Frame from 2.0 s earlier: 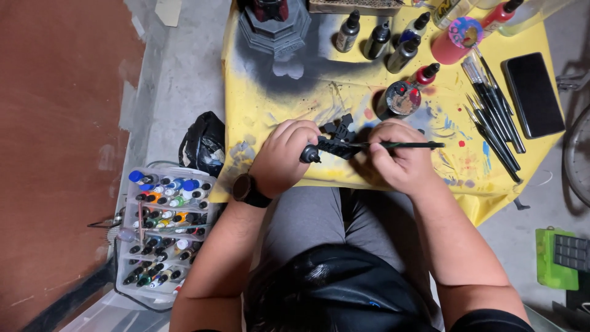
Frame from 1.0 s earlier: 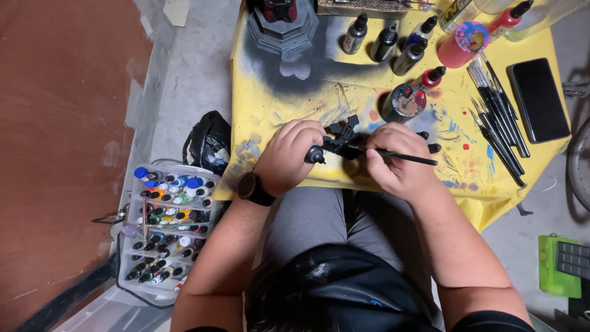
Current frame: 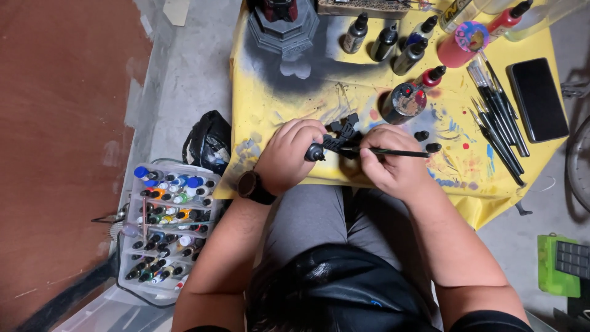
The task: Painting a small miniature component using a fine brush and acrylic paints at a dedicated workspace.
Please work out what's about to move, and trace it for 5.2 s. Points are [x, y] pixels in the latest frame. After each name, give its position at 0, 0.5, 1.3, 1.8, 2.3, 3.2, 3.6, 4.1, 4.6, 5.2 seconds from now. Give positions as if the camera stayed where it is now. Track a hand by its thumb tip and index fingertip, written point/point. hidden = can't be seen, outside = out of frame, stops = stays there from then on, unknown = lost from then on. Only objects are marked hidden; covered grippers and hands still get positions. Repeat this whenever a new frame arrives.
thin black paintbrush: [384, 151] [381, 153] [404, 147] [393, 147] [398, 148] [399, 147] [408, 143] [407, 144] [396, 156] [397, 157]
right hand: [361, 146]/[363, 149] [358, 148]/[359, 152] [380, 143]/[378, 148] [371, 145]/[371, 149] [377, 145]/[377, 149] [376, 142]/[376, 147] [385, 139]/[386, 144] [385, 142]/[384, 145] [373, 150]/[375, 156] [376, 149]/[378, 151]

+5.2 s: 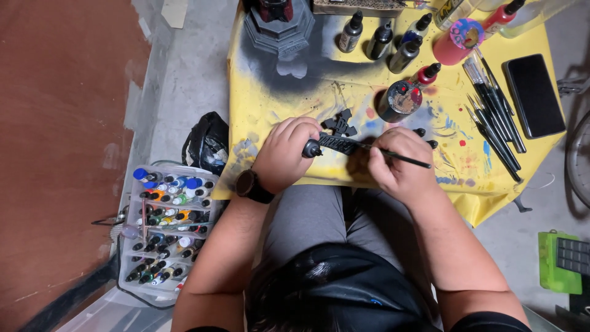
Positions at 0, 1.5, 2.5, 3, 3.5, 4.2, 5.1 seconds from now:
thin black paintbrush: [393, 155] [414, 146] [411, 145] [407, 146] [412, 142] [400, 127] [400, 141]
dark paint dropper bottle with white label: [309, 148] [319, 140] hidden hidden [312, 128] [307, 141] [304, 143]
black Daredevil nameplate with cross: [338, 136] [336, 135] [336, 135] [336, 135] [336, 135] [323, 135] [317, 136]
left hand: [309, 135]/[315, 140] [323, 145]/[324, 124] [329, 131]/[334, 132] [334, 132]/[336, 133] [321, 134]/[315, 115] [310, 137]/[310, 130] [306, 134]/[310, 133]
right hand: [372, 147]/[374, 149] [396, 141]/[392, 143] [394, 139]/[390, 144] [388, 139]/[386, 144] [394, 135]/[389, 139] [381, 127]/[377, 131] [379, 138]/[378, 140]

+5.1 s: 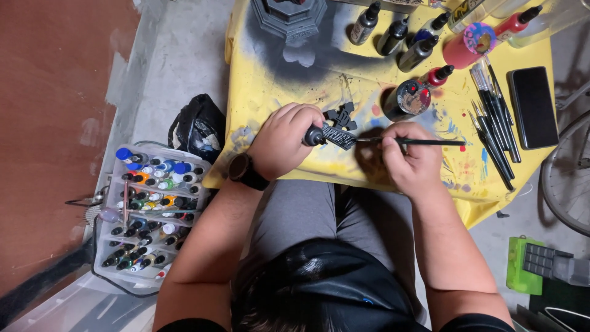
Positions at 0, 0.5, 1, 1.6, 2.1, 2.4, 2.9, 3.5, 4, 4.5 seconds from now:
thin black paintbrush: [409, 141] [391, 155] [380, 168] [396, 160] [416, 151] [416, 151] [409, 157] [410, 149] [402, 155] [403, 150]
right hand: [388, 137]/[386, 138] [368, 147]/[369, 151] [358, 160]/[360, 156] [374, 150]/[374, 151] [399, 144]/[398, 144] [401, 144]/[400, 144] [385, 150]/[385, 151] [392, 143]/[389, 142] [376, 148]/[377, 148] [376, 144]/[374, 144]

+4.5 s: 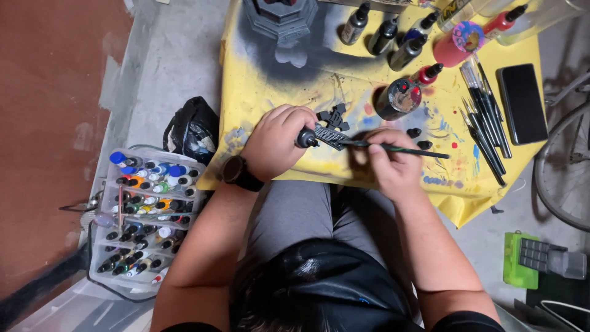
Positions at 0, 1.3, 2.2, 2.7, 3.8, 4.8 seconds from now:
thin black paintbrush: [395, 148] [408, 146] [387, 145] [383, 142] [412, 140] [412, 139]
dark paint dropper bottle with white label: [303, 137] [323, 130] [310, 128] [311, 128] [308, 127] [340, 131]
left hand: [305, 129]/[310, 129] [321, 138]/[325, 117] [312, 134]/[315, 113] [309, 132]/[315, 114] [312, 133]/[315, 113] [332, 123]/[337, 121]
right hand: [368, 143]/[366, 143] [388, 139]/[386, 144] [368, 137]/[368, 140] [359, 136]/[361, 137] [396, 129]/[391, 135] [400, 128]/[393, 135]

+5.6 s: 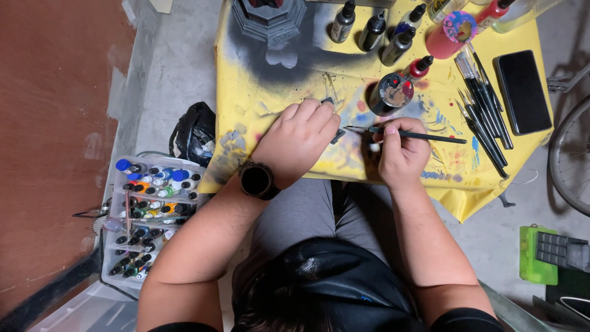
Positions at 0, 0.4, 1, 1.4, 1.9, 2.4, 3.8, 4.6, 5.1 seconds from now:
thin black paintbrush: [405, 135] [405, 135] [410, 132] [404, 130] [410, 130] [410, 135] [388, 152] [386, 150] [380, 152]
dark paint dropper bottle with white label: hidden hidden [308, 120] [273, 101] stops
black Daredevil nameplate with cross: [337, 134] [337, 134] [337, 134] [337, 134] [337, 134] [319, 128] [309, 129] stops
left hand: [328, 120]/[330, 121] [329, 122]/[332, 121] [309, 130]/[314, 106] [281, 111]/[273, 88] [288, 135]/[280, 136] [305, 136]/[303, 120] [303, 137]/[301, 123] stops
right hand: [393, 124]/[387, 132] [393, 124]/[388, 132] [396, 124]/[389, 130] [389, 122]/[383, 130] [395, 122]/[390, 129] [392, 128]/[386, 131] [368, 139]/[368, 143] [366, 139]/[363, 145] [356, 144]/[357, 148]

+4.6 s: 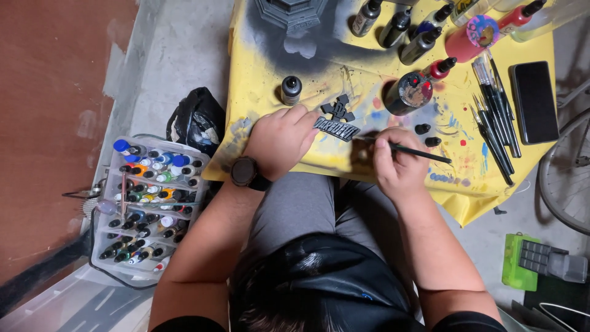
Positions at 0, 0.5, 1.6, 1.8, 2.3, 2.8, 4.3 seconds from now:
thin black paintbrush: [402, 149] [395, 151] [382, 175] [392, 168] [411, 153] [401, 155] [403, 159]
right hand: [382, 136]/[378, 142] [373, 140]/[372, 145] [362, 163]/[363, 159] [373, 156]/[372, 153] [392, 139]/[388, 142] [378, 143]/[377, 148] [380, 148]/[381, 149]

